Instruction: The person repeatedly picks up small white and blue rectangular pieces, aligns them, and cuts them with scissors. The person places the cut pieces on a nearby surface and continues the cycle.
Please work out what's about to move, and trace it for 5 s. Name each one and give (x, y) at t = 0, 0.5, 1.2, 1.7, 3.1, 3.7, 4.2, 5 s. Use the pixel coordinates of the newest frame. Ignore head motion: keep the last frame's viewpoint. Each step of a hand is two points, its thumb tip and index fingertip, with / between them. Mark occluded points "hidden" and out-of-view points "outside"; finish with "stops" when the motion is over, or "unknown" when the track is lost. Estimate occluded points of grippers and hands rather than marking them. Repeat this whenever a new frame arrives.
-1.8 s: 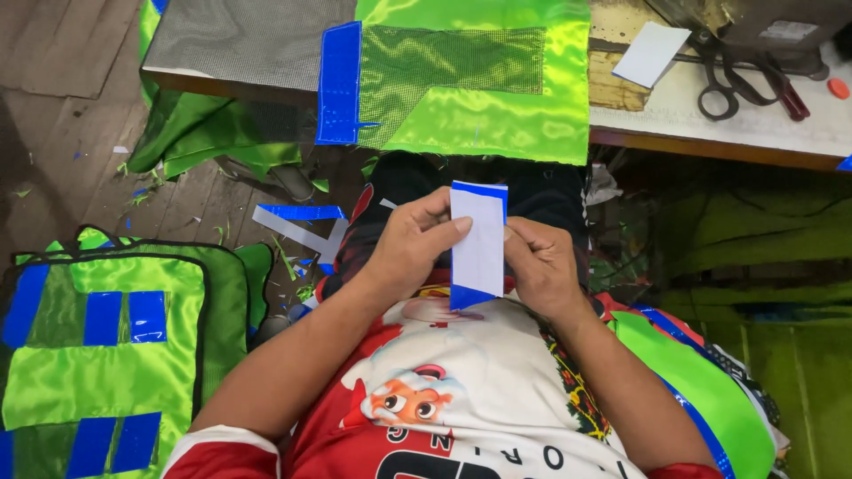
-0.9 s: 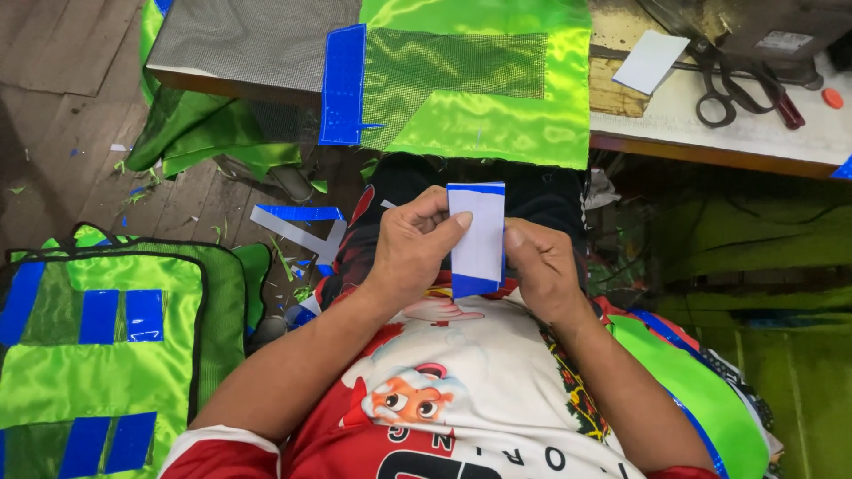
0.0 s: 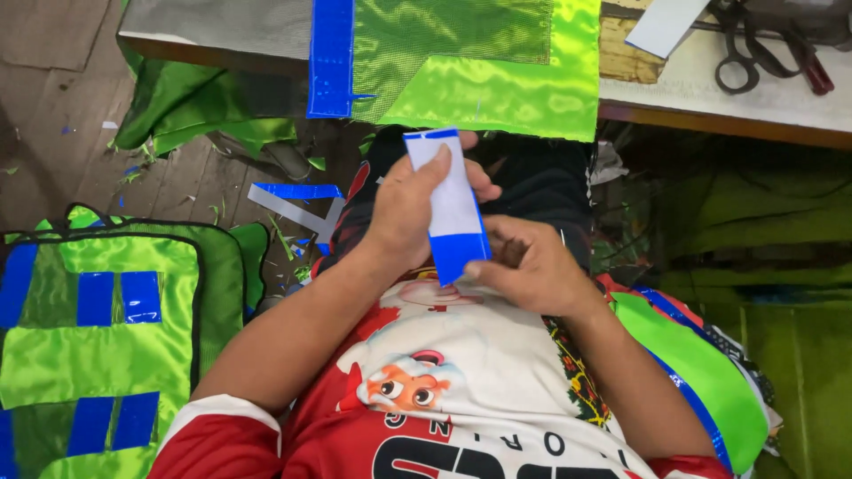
white and blue rectangular pieces: (449, 204) (446, 192) (459, 199) (472, 223) (451, 216) (454, 210) (473, 198) (504, 195)
large black scissors: (736, 29) (736, 29) (736, 29) (736, 29) (736, 29) (741, 36) (772, 57) (595, 272)
left hand: (447, 150)/(475, 140) (438, 139)/(473, 129) (476, 167)/(498, 130) (501, 218)/(527, 193) (464, 226)/(453, 247) (477, 208)/(469, 229) (502, 191)/(494, 216) (544, 188)/(540, 209)
right hand: (466, 268)/(457, 235) (455, 277)/(464, 234) (496, 238)/(498, 181) (501, 209)/(502, 222) (575, 183)/(563, 181) (731, 51)/(749, 44) (778, 84)/(781, 102) (608, 355)/(581, 330)

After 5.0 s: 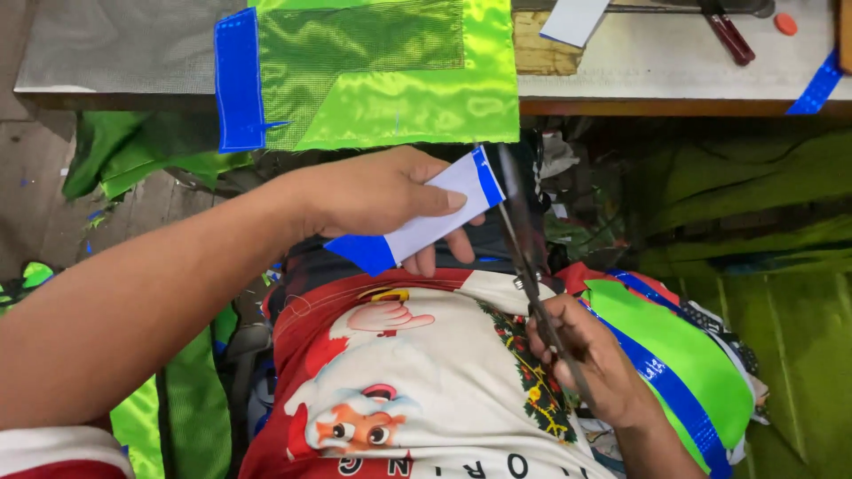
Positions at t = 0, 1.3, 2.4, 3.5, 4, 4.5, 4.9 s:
white and blue rectangular pieces: (429, 213) (428, 230) (433, 250) (463, 218) (432, 263) (391, 214) (405, 189)
large black scissors: (528, 282) (506, 277) (508, 280) (560, 159) (443, 191) (527, 170) (492, 278)
left hand: (465, 201)/(469, 222) (463, 220)/(460, 236) (470, 247)/(464, 266) (462, 197)/(482, 168) (455, 275)/(449, 272) (398, 224)/(405, 253) (412, 190)/(434, 210)
right hand: (554, 365)/(534, 337) (517, 357)/(520, 344) (511, 354)/(518, 347) (493, 237)/(518, 225) (469, 250)/(479, 232) (522, 258)/(525, 233) (520, 351)/(509, 323)

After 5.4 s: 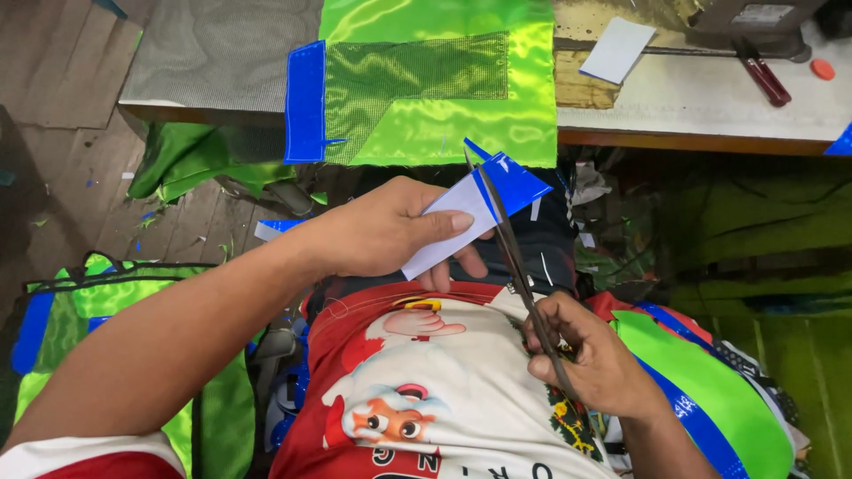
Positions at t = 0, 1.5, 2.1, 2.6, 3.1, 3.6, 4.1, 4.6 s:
white and blue rectangular pieces: (455, 224) (448, 234) (447, 253) (410, 233) (438, 239) (407, 239) (404, 238) (412, 239)
large black scissors: (520, 282) (509, 289) (505, 292) (578, 290) (708, 63) (697, 61) stops
thin blue offcut: (477, 148) (477, 148) (477, 148) (477, 148) (477, 148) (477, 148) (477, 148) (465, 197)
angled blue offcut: hidden hidden (509, 220) (524, 214) (524, 214) (524, 214) (466, 227) hidden
left hand: (470, 220)/(474, 250) (462, 231)/(470, 280) (463, 250)/(470, 294) (425, 225)/(449, 240) (447, 228)/(467, 232) (415, 228)/(431, 231) (411, 229)/(429, 231) (418, 231)/(433, 235)
right hand: (529, 361)/(531, 338) (505, 356)/(525, 345) (500, 358)/(525, 353) (559, 360)/(584, 350) (705, 132)/(727, 114) (575, 204)/(585, 178) (457, 238)/(470, 223) (479, 204)/(482, 197)

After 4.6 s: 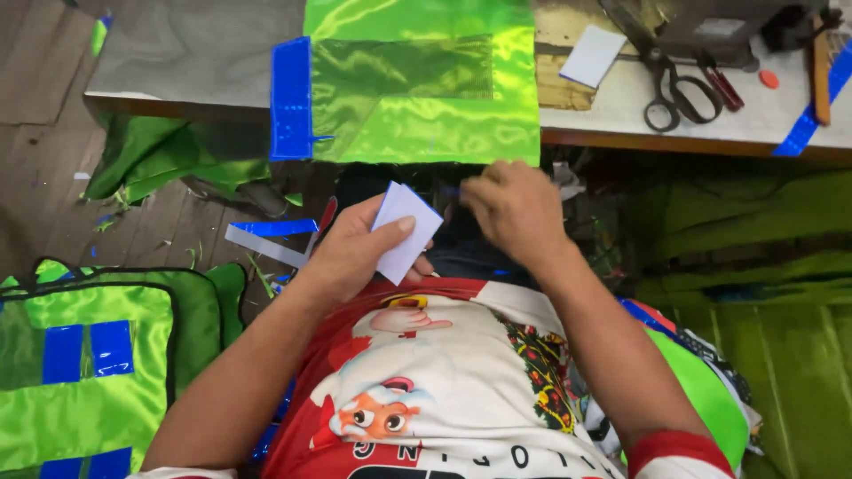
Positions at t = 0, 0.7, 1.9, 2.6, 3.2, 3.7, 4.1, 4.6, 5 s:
white and blue rectangular pieces: (403, 233) (459, 229) (481, 256) (502, 241) (466, 237) (490, 248) stops
blue reflective rectangle: hidden hidden (504, 75) (489, 60) stops
left hand: (410, 225)/(424, 228) (474, 214)/(463, 208) (500, 43)/(495, 28) (519, 235)/(530, 225) (483, 236)/(477, 253) (507, 246)/(503, 258) (505, 245)/(494, 263) stops
right hand: (465, 199)/(468, 192) (486, 214)/(486, 214) (503, 234)/(500, 230) (527, 227)/(529, 223) outside outside outside outside outside

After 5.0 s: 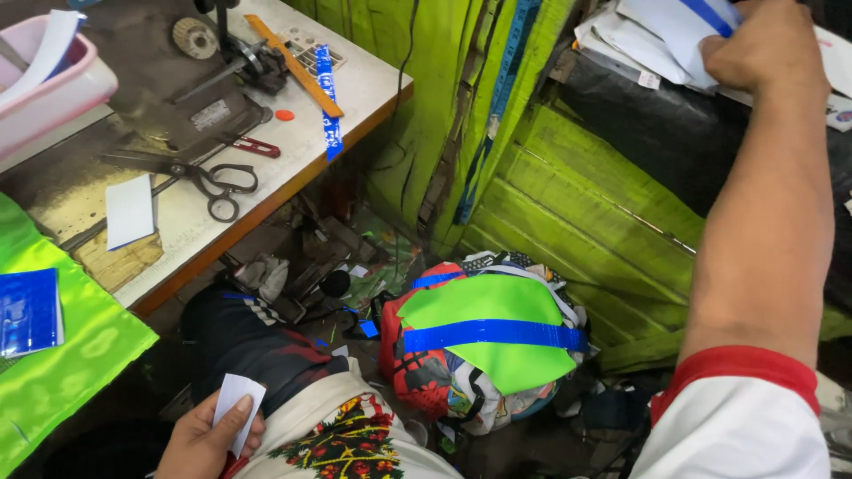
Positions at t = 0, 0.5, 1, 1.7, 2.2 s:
white and blue rectangular pieces: (238, 411) (190, 294) hidden hidden hidden
bunch of white sheets with blue strip: (679, 29) (338, 171) (145, 405) (102, 460) (165, 399)
left hand: (249, 396)/(259, 412) (247, 303)/(219, 288) (142, 400)/(122, 387) (115, 441)/(101, 432) (142, 430)/(125, 423)
right hand: (713, 44)/(730, 22) (341, 220)/(359, 195) (188, 370)/(211, 396) (145, 406)/(148, 459) (217, 401)/(223, 415)

